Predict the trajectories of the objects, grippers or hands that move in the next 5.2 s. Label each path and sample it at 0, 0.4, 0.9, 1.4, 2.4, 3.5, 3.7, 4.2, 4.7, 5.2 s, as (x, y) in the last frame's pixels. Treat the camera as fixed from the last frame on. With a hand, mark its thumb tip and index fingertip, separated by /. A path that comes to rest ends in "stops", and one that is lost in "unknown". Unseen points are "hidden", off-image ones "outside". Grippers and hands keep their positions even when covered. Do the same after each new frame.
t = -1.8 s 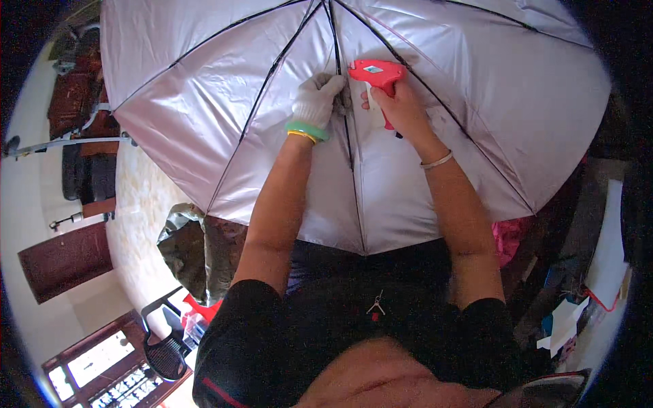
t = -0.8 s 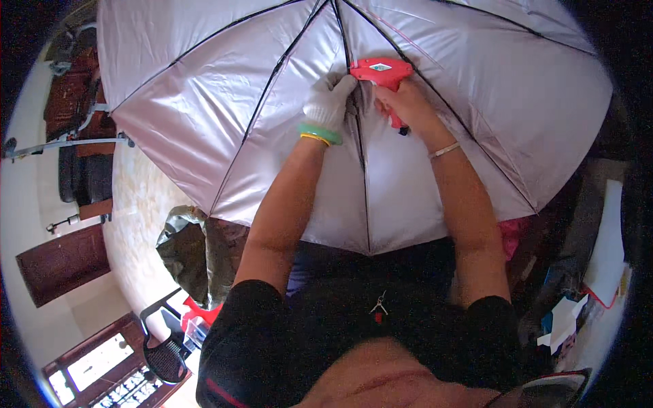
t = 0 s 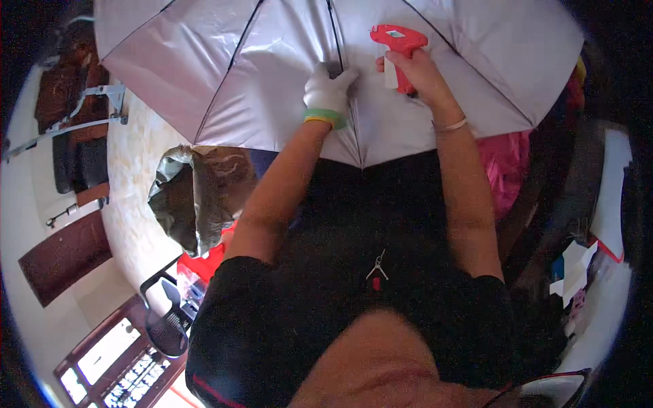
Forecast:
pink umbrella with silver lining: (337, 56) (334, 67) (333, 73) (333, 72) (329, 72) (331, 72) (332, 72) (331, 71) (336, 71) (329, 43)
red tagging gun: (401, 45) (380, 85) (378, 93) (376, 93) (376, 94) (376, 95) (376, 94) (376, 94) (386, 94) (528, 76)
left hand: (349, 75)/(331, 71) (352, 88)/(345, 87) (342, 90)/(337, 89) (344, 92)/(341, 96) (339, 94)/(342, 101) (339, 92)/(343, 99) (342, 94)/(346, 101) (339, 94)/(344, 99) (332, 94)/(324, 83) (277, 15)/outside
right hand: (387, 57)/(381, 54) (371, 99)/(368, 95) (369, 107)/(367, 112) (364, 104)/(359, 103) (365, 103)/(359, 110) (364, 105)/(359, 109) (364, 105)/(360, 110) (364, 105)/(359, 106) (381, 105)/(375, 108) (510, 75)/(503, 60)

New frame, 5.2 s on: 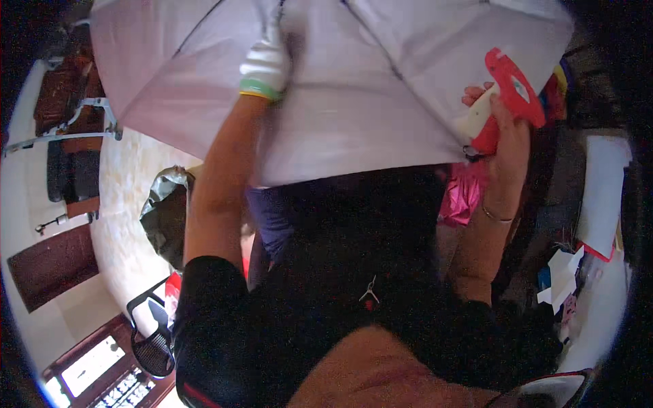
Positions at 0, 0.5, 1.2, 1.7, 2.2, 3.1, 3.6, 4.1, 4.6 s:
pink umbrella with silver lining: (326, 71) (337, 59) (332, 53) (332, 57) (333, 55) (342, 63) (327, 61) (327, 83) (323, 88)
red tagging gun: (508, 97) (410, 101) (363, 31) (361, 34) (363, 31) (415, 69) (388, 73) (368, 108) (367, 110)
left hand: (281, 42)/(276, 15) (326, 48)/(309, 39) (326, 36)/(321, 40) (328, 32)/(330, 39) (329, 33)/(333, 38) (349, 103)/(332, 92) (342, 98)/(332, 97) (340, 107)/(336, 111) (334, 105)/(333, 109)
right hand: (491, 97)/(485, 84) (402, 113)/(395, 108) (357, 40)/(356, 32) (351, 43)/(351, 37) (353, 38)/(349, 37) (404, 75)/(397, 70) (380, 87)/(376, 86) (357, 120)/(354, 122) (357, 123)/(355, 123)

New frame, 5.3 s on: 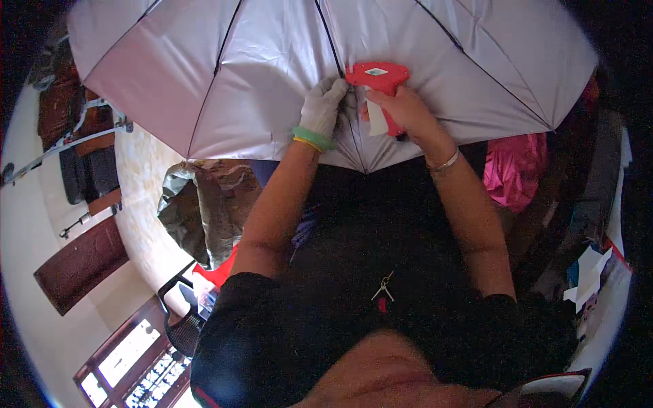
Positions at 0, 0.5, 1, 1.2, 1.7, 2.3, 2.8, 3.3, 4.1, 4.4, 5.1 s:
pink umbrella with silver lining: (329, 59) (343, 27) (315, 20) (342, 24) (334, 25) (333, 27) (332, 28) (329, 28) (328, 26) (328, 28) (335, 30)
red tagging gun: (380, 81) (478, 50) (482, 76) (464, 94) outside outside outside outside outside outside (446, 24)
left hand: (347, 81)/(352, 85) (346, 47)/(306, 22) (221, 37)/(223, 6) (289, 14)/(275, 5) (312, 4)/(310, 13) (319, 1)/(325, 7) (320, 3)/(325, 6) (321, 2)/(325, 5) (318, 5)/(320, 3) (320, 5)/(323, 5) (353, 65)/(327, 51)
right hand: (367, 93)/(364, 95) (463, 61)/(449, 53) (473, 89)/(469, 77) (452, 110)/(448, 97) (375, 2)/outside (356, 13)/(356, 5) (355, 14)/(353, 14) (356, 12)/(353, 12) (352, 12)/(350, 11) (351, 13)/(349, 13) (438, 34)/(426, 27)

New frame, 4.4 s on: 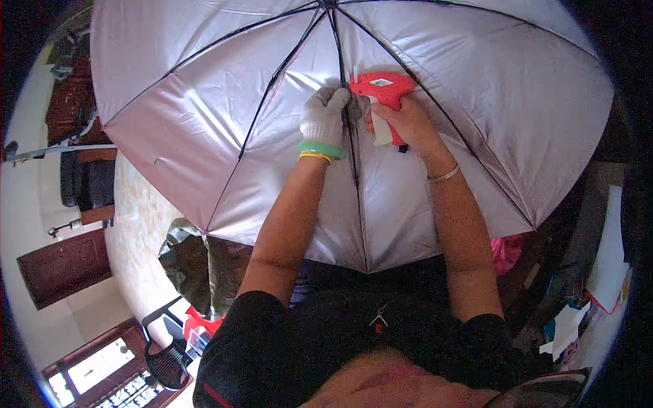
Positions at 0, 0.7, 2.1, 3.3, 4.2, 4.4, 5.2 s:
pink umbrella with silver lining: (349, 117) (355, 120) (347, 160) (352, 144) (358, 126) (356, 126) (349, 122)
red tagging gun: (385, 91) (457, 131) (389, 185) (413, 186) (462, 171) (425, 132) (384, 99)
left hand: (345, 92)/(347, 91) (366, 158)/(344, 139) (356, 179)/(352, 177) (345, 168)/(331, 154) (340, 105)/(318, 91) (346, 93)/(332, 95) (349, 94)/(348, 97)
right hand: (374, 107)/(371, 104) (448, 142)/(438, 130) (379, 203)/(381, 196) (399, 198)/(388, 197) (450, 183)/(443, 177) (420, 145)/(414, 137) (377, 112)/(381, 98)

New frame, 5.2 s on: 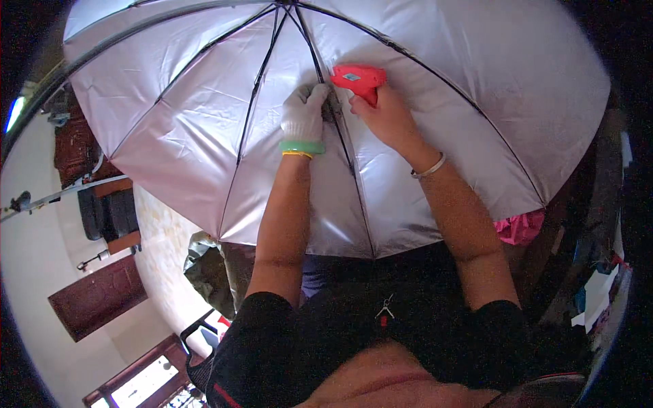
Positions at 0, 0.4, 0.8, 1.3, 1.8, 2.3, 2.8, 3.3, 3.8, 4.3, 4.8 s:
pink umbrella with silver lining: (332, 112) (333, 113) (329, 113) (333, 111) (330, 114) (342, 129) (347, 141) (345, 150) stops
red tagging gun: (360, 82) (366, 80) (363, 77) (365, 76) (452, 123) (430, 129) (396, 170) (396, 173) stops
left hand: (325, 85)/(327, 88) (326, 86)/(330, 91) (327, 85)/(331, 88) (334, 83)/(335, 84) (364, 132)/(333, 111) (366, 153)/(347, 147) (363, 174)/(362, 171) (357, 174)/(358, 168) stops
right hand: (355, 97)/(358, 82) (356, 97)/(352, 86) (357, 95)/(353, 87) (358, 94)/(357, 93) (440, 137)/(429, 127) (418, 138)/(415, 136) (389, 185)/(387, 176) (385, 186)/(381, 181) stops

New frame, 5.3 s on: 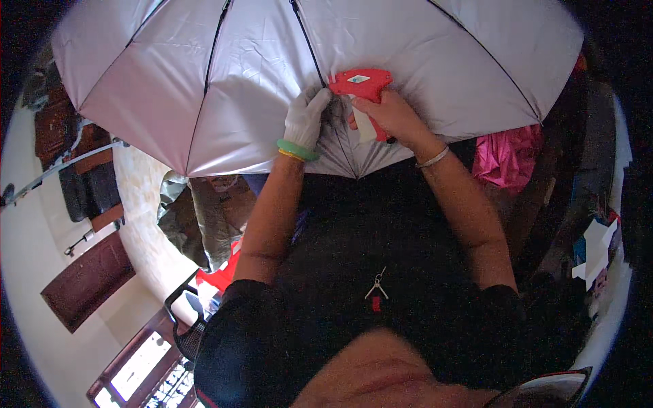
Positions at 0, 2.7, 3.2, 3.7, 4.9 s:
pink umbrella with silver lining: (314, 65) (174, 62) (88, 236) outside (224, 61)
red tagging gun: (362, 88) (570, 216) (570, 216) (570, 216) hidden
right hand: (352, 101)/(349, 103) (321, 224)/(310, 217) (337, 183)/(324, 166) (469, 46)/(466, 18) (210, 19)/outside

